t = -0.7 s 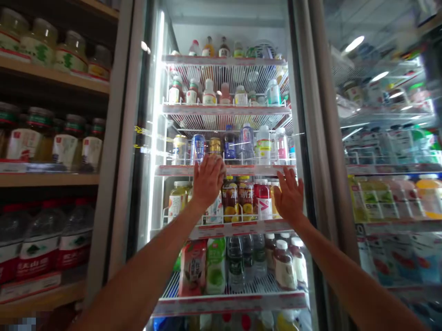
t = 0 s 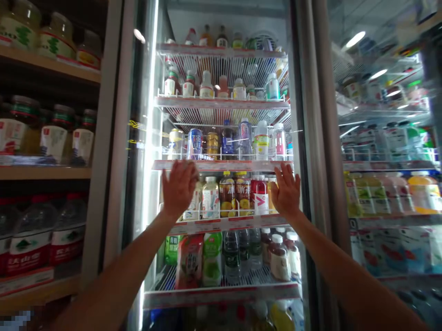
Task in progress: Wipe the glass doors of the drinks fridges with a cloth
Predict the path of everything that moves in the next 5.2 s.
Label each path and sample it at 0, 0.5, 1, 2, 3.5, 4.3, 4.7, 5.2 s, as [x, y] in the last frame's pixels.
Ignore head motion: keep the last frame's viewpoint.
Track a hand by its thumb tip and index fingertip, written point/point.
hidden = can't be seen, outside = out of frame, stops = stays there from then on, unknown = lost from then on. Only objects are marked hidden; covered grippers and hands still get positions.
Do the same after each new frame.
small pale cleaning cloth: [186, 174] [205, 195] [214, 211] [212, 238] [217, 208] [272, 206] [302, 223] [303, 198]
left hand: [194, 179]/[191, 165] [206, 202]/[208, 187] [213, 220]/[217, 204] [215, 245]/[219, 231] [227, 216]/[224, 201] [275, 215]/[283, 204] [301, 230]/[311, 224] [304, 205]/[312, 197]
right hand: [274, 182]/[275, 166] [273, 189]/[276, 172] [243, 211]/[242, 193] [232, 236]/[229, 217] [290, 241]/[293, 222] [308, 234]/[312, 214] [322, 227]/[328, 207] [316, 214]/[323, 195]

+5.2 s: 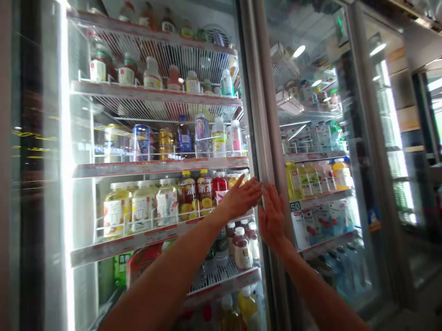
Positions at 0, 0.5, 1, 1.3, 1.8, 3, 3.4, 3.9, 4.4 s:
small pale cleaning cloth: [253, 192] [223, 169] [135, 143] [114, 141] [142, 149] [111, 190] [151, 201] [150, 215] [138, 229]
left hand: [254, 198]/[261, 190] [223, 176]/[229, 165] [150, 149]/[143, 133] [130, 146]/[127, 131] [145, 158]/[146, 142] [120, 196]/[120, 179] [149, 209]/[155, 192] [147, 225]/[154, 207] [140, 240]/[143, 222]
right hand: [261, 206]/[264, 188] [243, 193]/[245, 174] [222, 163]/[221, 145] [215, 164]/[214, 148] [217, 166]/[217, 149] [184, 186]/[179, 166] [178, 192]/[171, 171] [175, 203]/[169, 182] [177, 220]/[170, 200]

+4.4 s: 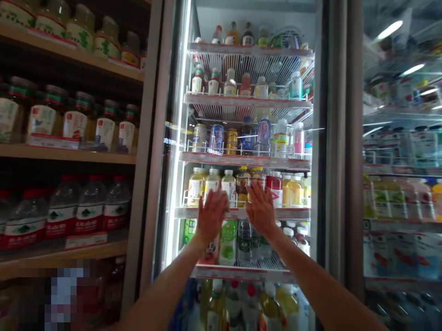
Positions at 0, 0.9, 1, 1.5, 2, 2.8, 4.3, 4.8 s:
small pale cleaning cloth: [220, 201] [172, 225] [186, 228] [176, 237] [184, 253] [216, 228] [250, 212] [256, 220]
left hand: [221, 210]/[223, 198] [184, 229]/[178, 216] [195, 233]/[192, 219] [186, 244]/[183, 231] [186, 261]/[193, 247] [224, 235]/[223, 221] [234, 235]/[226, 211] [229, 230]/[226, 211]
right hand: [249, 202]/[247, 185] [252, 224]/[249, 206] [251, 227]/[247, 209] [254, 246]/[248, 228] [257, 255]/[252, 236] [286, 245]/[286, 227] [249, 223]/[247, 216] [255, 230]/[250, 217]

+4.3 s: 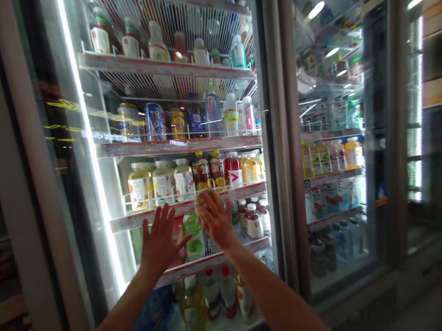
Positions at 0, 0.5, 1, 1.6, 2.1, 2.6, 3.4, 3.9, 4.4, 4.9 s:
small pale cleaning cloth: [205, 202] [213, 208] [219, 190] [243, 169] [236, 160] [247, 139] [228, 114] [221, 105] [213, 109] [222, 111]
left hand: [189, 233]/[174, 210] [184, 229]/[174, 210] [179, 191]/[168, 172] [178, 191]/[170, 172] [183, 167]/[170, 147] [180, 168]/[168, 148] [168, 135]/[151, 114] [168, 129]/[154, 111] [175, 134]/[159, 110] [175, 136]/[162, 113]
right hand: [205, 215]/[202, 207] [214, 219]/[206, 207] [225, 200]/[217, 188] [241, 178]/[237, 164] [236, 168]/[231, 154] [241, 150]/[238, 136] [227, 128]/[222, 111] [221, 117]/[215, 99] [214, 124]/[207, 106] [223, 122]/[217, 105]

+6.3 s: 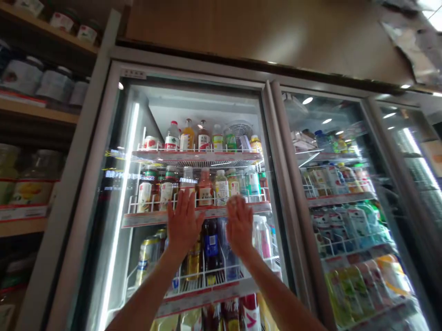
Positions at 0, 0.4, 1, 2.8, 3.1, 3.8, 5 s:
small pale cleaning cloth: [235, 206] [258, 195] [227, 196] [172, 199] [198, 188] [195, 172] [161, 149]
left hand: [203, 212]/[194, 193] [201, 219]/[195, 200] [199, 219]/[193, 200] [173, 204]/[174, 191] [201, 196]/[204, 183] [197, 178]/[200, 167] [185, 154]/[184, 143]
right hand: [237, 217]/[234, 201] [252, 206]/[250, 191] [233, 204]/[224, 192] unknown

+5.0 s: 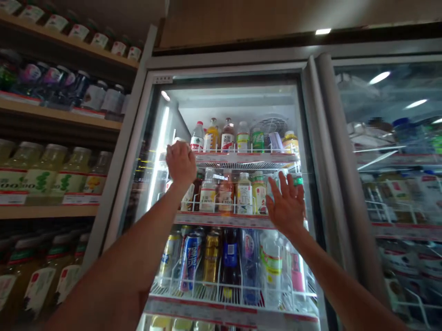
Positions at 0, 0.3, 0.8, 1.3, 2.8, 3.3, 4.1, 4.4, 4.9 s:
small pale cleaning cloth: [179, 150] [233, 170] [212, 195] [205, 196] [201, 215] [210, 231] [155, 238] [184, 245] [171, 240]
left hand: [202, 154]/[202, 143] [234, 178]/[237, 166] [215, 206]/[218, 191] [210, 206]/[213, 191] [202, 223]/[205, 207] [210, 241]/[216, 224] [174, 245]/[167, 227] [189, 257]/[191, 240] [176, 253]/[177, 235]
right hand: [267, 194]/[269, 176] [268, 195]/[269, 175] [268, 195]/[269, 178] [269, 195]/[270, 178] [248, 206]/[248, 188] [242, 215]/[241, 197] [231, 242]/[227, 221] [230, 245]/[227, 224] [230, 246]/[228, 225]

